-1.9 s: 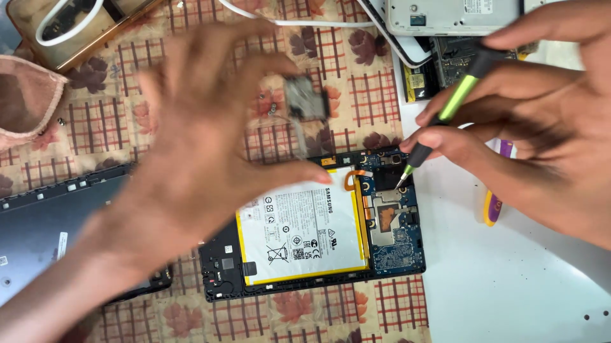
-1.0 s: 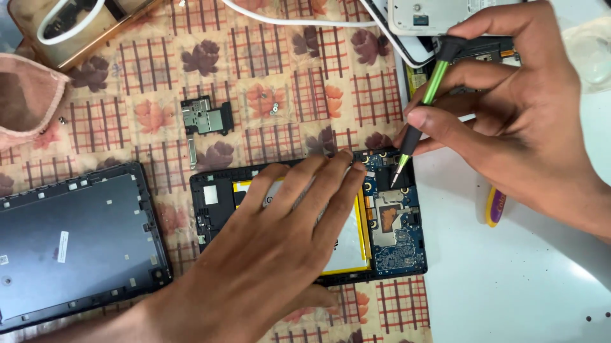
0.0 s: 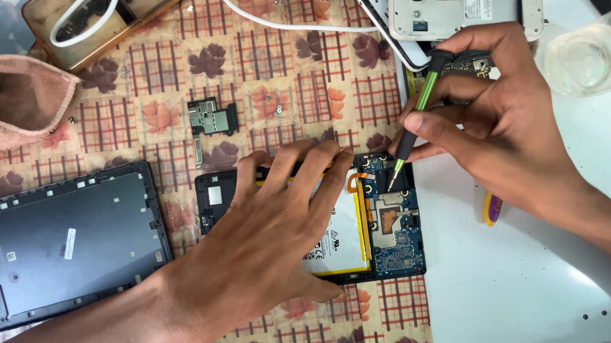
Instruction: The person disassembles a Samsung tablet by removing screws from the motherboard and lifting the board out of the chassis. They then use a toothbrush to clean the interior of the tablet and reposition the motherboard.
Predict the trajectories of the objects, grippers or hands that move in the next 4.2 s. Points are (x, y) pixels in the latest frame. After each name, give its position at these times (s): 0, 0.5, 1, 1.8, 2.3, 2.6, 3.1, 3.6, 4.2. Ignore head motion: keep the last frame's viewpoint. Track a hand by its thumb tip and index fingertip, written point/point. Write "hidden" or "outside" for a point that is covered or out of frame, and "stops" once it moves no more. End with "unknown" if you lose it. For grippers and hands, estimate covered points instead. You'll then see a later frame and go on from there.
green and black screwdriver: (418, 114) (430, 112) (451, 93) (485, 78) (486, 80) (482, 82) (481, 82) (481, 84) (466, 212)
blue tablet motherboard: (393, 219) (393, 219) (393, 219) (393, 219) (399, 229) (400, 232) (402, 233) (404, 235) (401, 230)
left hand: (347, 313)/(338, 156) (354, 316)/(345, 154) (377, 295)/(388, 159) (391, 297)/(403, 180) (400, 297)/(407, 181) (406, 308)/(411, 191) (405, 301)/(414, 198) (419, 296)/(399, 224) (388, 303)/(391, 165)
right hand: (418, 118)/(443, 51) (432, 117)/(459, 42) (451, 97)/(444, 82) (498, 61)/(479, 69) (503, 61)/(486, 61) (501, 62)/(484, 75) (495, 65)/(479, 71) (493, 72)/(473, 75) (451, 222)/(425, 212)

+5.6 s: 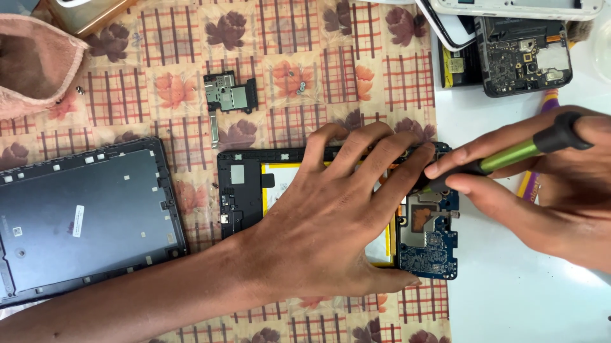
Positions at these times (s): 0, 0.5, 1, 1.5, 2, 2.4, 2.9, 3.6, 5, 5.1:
green and black screwdriver: (496, 162) (493, 150) (538, 156) (450, 189) (529, 193) (515, 230) (561, 178) (445, 110) (455, 133) (455, 133)
blue tablet motherboard: (427, 217) (426, 216) (423, 214) (423, 208) (456, 209) (480, 252) (482, 246) stops
yellow and purple toothbrush: (531, 181) (531, 181) (531, 181) (531, 181) (531, 181) (531, 181) (531, 181) (531, 181) outside outside
left hand: (408, 295)/(414, 157) (408, 295)/(413, 152) (404, 292)/(418, 151) (401, 286)/(417, 128) (407, 276)/(421, 124) (405, 222)/(388, 193) (395, 213)/(382, 202) (385, 205)/(375, 186) (458, 334)/(485, 191) (469, 320)/(498, 184)
right hand: (465, 186)/(462, 157) (463, 163)/(462, 138) (458, 120)/(456, 134) (433, 234)/(421, 167) (467, 224)/(475, 148) (483, 268)/(463, 201) (558, 194)/(532, 178) (439, 130)/(453, 91) outside (604, 190)/outside

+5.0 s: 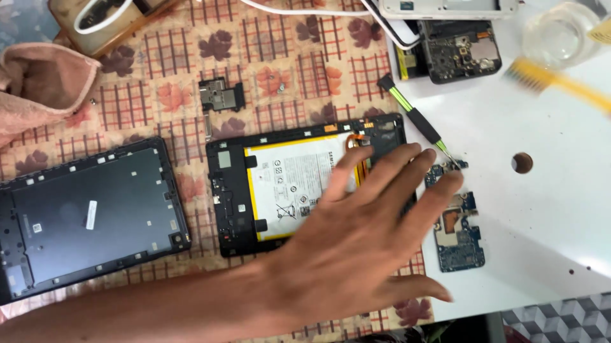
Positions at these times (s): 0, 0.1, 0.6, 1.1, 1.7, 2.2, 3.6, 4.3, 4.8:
blue tablet motherboard: (455, 220) (455, 220) (426, 212) (369, 221) (326, 188) (328, 191) (330, 197) (331, 190) (338, 198)
yellow and purple toothbrush: (587, 93) (587, 47) (558, 87) (402, 115) (456, 141) (403, 211) (425, 203) (382, 199) (380, 160)
left hand: (443, 299)/(451, 167) (454, 289)/(463, 162) (399, 278)/(430, 160) (344, 280)/(365, 197) (309, 244)/(302, 156) (313, 254)/(317, 170) (320, 262)/(318, 181) (323, 258)/(302, 130) (327, 266)/(328, 226)
right hand: (570, 169)/(582, 136) (563, 167)/(572, 135) (540, 126)/(536, 90) (431, 117)/(400, 93) (471, 169)/(438, 133) (425, 219)/(399, 199) (448, 213)/(427, 198) (408, 208)/(391, 185) (414, 171)/(394, 154)

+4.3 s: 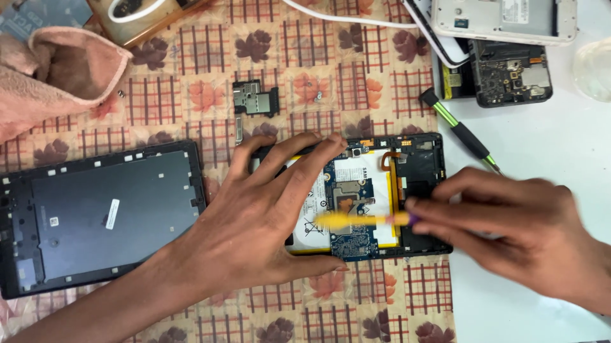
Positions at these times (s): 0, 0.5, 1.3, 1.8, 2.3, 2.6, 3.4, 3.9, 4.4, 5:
blue tablet motherboard: (350, 204) (356, 213) (350, 212) (353, 213) (353, 214) (341, 226) (325, 191) (343, 181) (344, 191) (341, 200)
yellow and purple toothbrush: (406, 219) (407, 179) (443, 181) (451, 205) (450, 202) (506, 191) (421, 237) (448, 234) (474, 208) (427, 226)
left hand: (335, 274)/(328, 140) (338, 282)/(343, 241) (333, 283)/(333, 241) (331, 283)/(333, 240) (343, 263)/(333, 237) (296, 217)/(330, 191) (311, 260)/(319, 162) (322, 267)/(318, 172) (347, 267)/(319, 183) (347, 294)/(335, 251)
right hand: (429, 230)/(413, 205) (438, 192)/(419, 172) (469, 195)/(451, 174) (483, 213)/(454, 196) (480, 209)/(453, 192) (512, 199)/(498, 177) (455, 247)/(428, 230) (481, 242)/(446, 228) (502, 221)/(477, 201) (475, 225)/(441, 211)

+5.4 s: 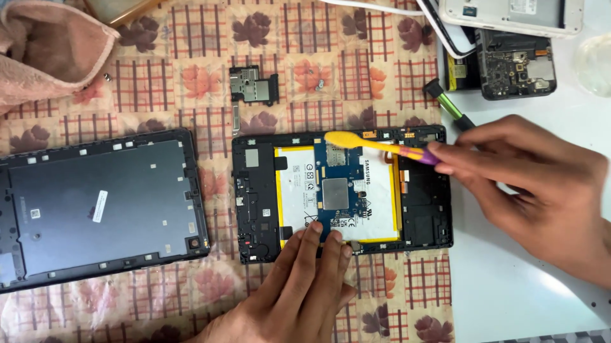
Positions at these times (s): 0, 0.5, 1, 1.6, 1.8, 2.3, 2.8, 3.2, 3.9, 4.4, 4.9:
blue tablet motherboard: (338, 191) (335, 189) (327, 203) (345, 201) (403, 224) (418, 225) (426, 200) (421, 193) (418, 193) stops
yellow and purple toothbrush: (425, 155) (443, 151) (537, 99) (464, 100) stops
left hand: (345, 290)/(327, 249) (344, 287)/(323, 247) (331, 295)/(348, 273) (293, 172)/(301, 140) (349, 178)/(368, 154) (405, 174)/(417, 158) (397, 157)/(410, 135) (378, 170)/(401, 151) (371, 184)/(403, 186) (378, 249)/(410, 231) (389, 233)/(415, 221)
right hand: (462, 171)/(442, 152) (481, 165)/(453, 145) (538, 128)/(521, 107) (451, 206)/(448, 170) (442, 274)/(417, 229) (447, 287)/(429, 209) (447, 260)/(438, 203) (439, 258)/(434, 193) (444, 266)/(427, 210) (451, 242)/(435, 200) (474, 229)/(441, 214)

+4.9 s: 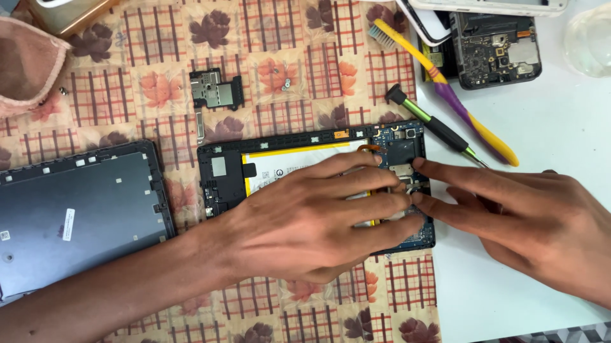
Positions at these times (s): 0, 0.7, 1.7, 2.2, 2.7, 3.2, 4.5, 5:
left hand: (376, 231)/(401, 218) (356, 205)/(368, 187) (352, 197)/(369, 179) (350, 201)/(361, 181) (347, 195)/(354, 180) (350, 204)/(369, 184) (348, 182)/(368, 160) (330, 175)/(358, 148)
right hand: (468, 221)/(433, 207) (454, 217)/(423, 205) (454, 218)/(422, 203) (451, 220)/(422, 204) (450, 216)/(421, 203) (450, 220)/(421, 205) stops

